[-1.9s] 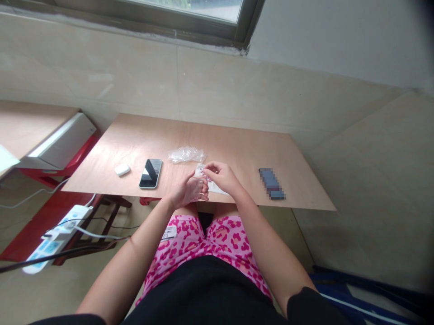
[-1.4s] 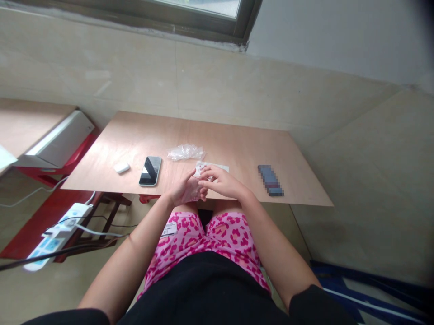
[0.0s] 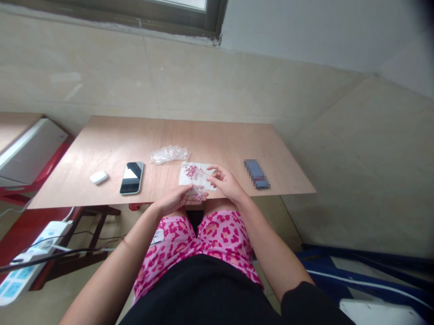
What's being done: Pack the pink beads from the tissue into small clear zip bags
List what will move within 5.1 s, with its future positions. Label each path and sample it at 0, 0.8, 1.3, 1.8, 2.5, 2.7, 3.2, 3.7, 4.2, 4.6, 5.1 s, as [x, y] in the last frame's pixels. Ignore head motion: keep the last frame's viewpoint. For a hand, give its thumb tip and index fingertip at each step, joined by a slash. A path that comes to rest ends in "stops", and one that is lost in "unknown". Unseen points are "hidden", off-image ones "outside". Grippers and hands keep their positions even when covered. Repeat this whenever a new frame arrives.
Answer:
small clear zip bag: [198, 187] [191, 193] [192, 194] [196, 192] [193, 190] [194, 190] [196, 195] [222, 142] [216, 141] stops
left hand: [194, 186]/[204, 191] [195, 187]/[195, 190] [196, 189]/[195, 192] [198, 188]/[195, 191] [191, 183]/[189, 187] [191, 182]/[189, 185] [195, 185]/[192, 183] [191, 181]/[189, 182] [189, 183]/[189, 185] [168, 157]/[167, 152] [166, 152]/[164, 143]
right hand: [207, 179]/[207, 171] [195, 190]/[193, 180] [195, 188]/[193, 180] [198, 190]/[199, 184] [202, 189]/[203, 186] [203, 189]/[203, 184] [200, 181]/[201, 185] [225, 142]/[228, 142] [220, 171]/[219, 170] [216, 176]/[213, 174] [217, 175]/[214, 174]

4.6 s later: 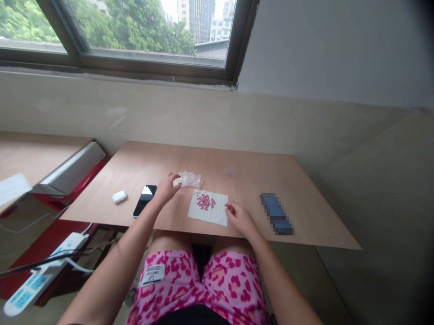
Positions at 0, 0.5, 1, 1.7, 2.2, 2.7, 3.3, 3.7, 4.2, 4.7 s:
small clear zip bag: hidden hidden [202, 208] [204, 230] [207, 234] [202, 231] [199, 230] [198, 228] [196, 221] [195, 218]
left hand: [181, 184]/[181, 179] [181, 179]/[180, 169] [206, 215]/[210, 207] [210, 237]/[209, 218] [208, 241]/[214, 226] [207, 235]/[211, 225] [206, 235]/[207, 228] [201, 229]/[202, 225] [202, 228]/[198, 217] [202, 227]/[199, 212]
right hand: [227, 209]/[224, 207] [228, 209]/[225, 207] [220, 214]/[215, 212] [208, 230]/[209, 232] [203, 239]/[203, 243] [201, 242]/[198, 230] [201, 243]/[197, 226] [209, 229]/[205, 224] [213, 209]/[210, 208] [212, 207]/[211, 208]

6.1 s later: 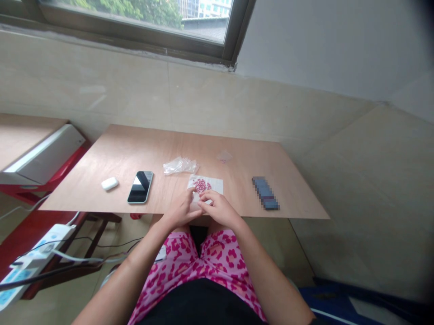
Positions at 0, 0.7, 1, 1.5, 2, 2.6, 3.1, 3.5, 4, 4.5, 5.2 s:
small clear zip bag: [195, 203] [194, 200] [194, 197] [189, 186] [187, 184] [190, 188] [186, 186] [189, 192] [199, 185] [201, 184] [200, 182]
left hand: [202, 210]/[198, 191] [199, 205]/[198, 190] [197, 202]/[198, 187] [191, 188]/[193, 183] [189, 186]/[191, 183] [196, 191]/[193, 186] [193, 188]/[188, 184] [196, 194]/[192, 187] [200, 199]/[196, 183] [196, 190]/[196, 193] [197, 193]/[195, 190]
right hand: [199, 203]/[199, 206] [199, 201]/[196, 208] [197, 200]/[193, 197] [212, 190]/[211, 190] [209, 185]/[209, 187] [206, 189]/[204, 189] [204, 190]/[203, 192] [194, 189]/[192, 186] [208, 184]/[207, 186] [212, 182]/[211, 183] [211, 182]/[209, 184]

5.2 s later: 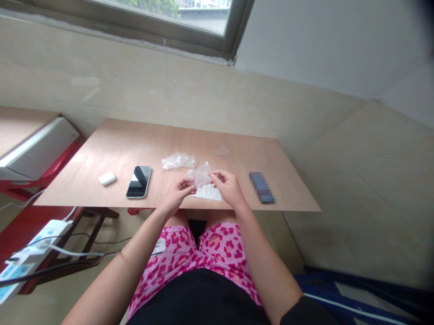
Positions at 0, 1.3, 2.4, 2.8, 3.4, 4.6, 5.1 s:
small clear zip bag: [200, 175] [189, 186] [188, 183] [190, 180] [184, 187] [182, 185] [160, 175]
left hand: [197, 187]/[195, 183] [197, 191]/[195, 177] [194, 181]/[192, 176] [195, 184]/[198, 177] [180, 174]/[196, 177] [184, 175]/[189, 178] [157, 165]/[162, 168]
right hand: [211, 175]/[209, 177] [194, 191]/[189, 189] [202, 188]/[202, 189] [197, 172]/[198, 175] [205, 185]/[204, 187] [201, 182]/[200, 182] [201, 186]/[198, 187]

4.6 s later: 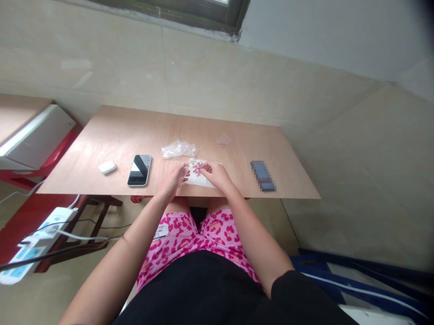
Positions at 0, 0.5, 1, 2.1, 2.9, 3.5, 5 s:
small clear zip bag: [182, 173] [159, 163] [131, 159] [190, 176] [183, 170] [191, 172] [190, 179]
left hand: [184, 163]/[189, 166] [156, 153]/[162, 157] [119, 145]/[130, 149] [187, 169]/[200, 179] [177, 155]/[191, 162] [191, 165]/[198, 170] [188, 163]/[202, 174]
right hand: [202, 170]/[201, 170] [201, 174]/[199, 175] [164, 172]/[160, 169] [201, 167]/[198, 167] [208, 171]/[208, 172] [200, 162]/[198, 164] [202, 172]/[201, 171]

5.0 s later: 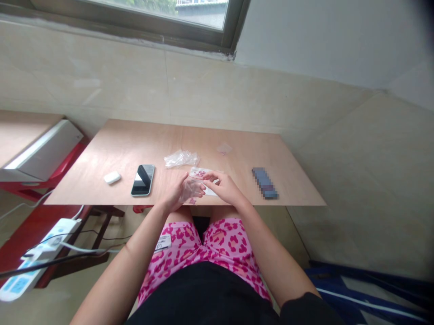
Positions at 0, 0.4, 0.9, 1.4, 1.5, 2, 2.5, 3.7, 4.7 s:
small clear zip bag: [193, 188] [202, 196] [210, 200] [211, 200] [211, 200] [210, 200] [212, 200] [211, 192] [214, 191]
left hand: [190, 172]/[204, 182] [199, 178]/[210, 186] [213, 192]/[214, 188] [213, 195]/[211, 198] [213, 195]/[210, 198] [211, 197]/[208, 201] [213, 197]/[210, 201] [205, 189]/[203, 192] [216, 198]/[211, 198]
right hand: [204, 181]/[203, 180] [209, 188]/[210, 187] [214, 192]/[213, 195] [214, 196]/[213, 199] [214, 196]/[212, 199] [213, 198]/[211, 200] [213, 200]/[213, 200] [221, 191]/[221, 193] [222, 185]/[220, 191]

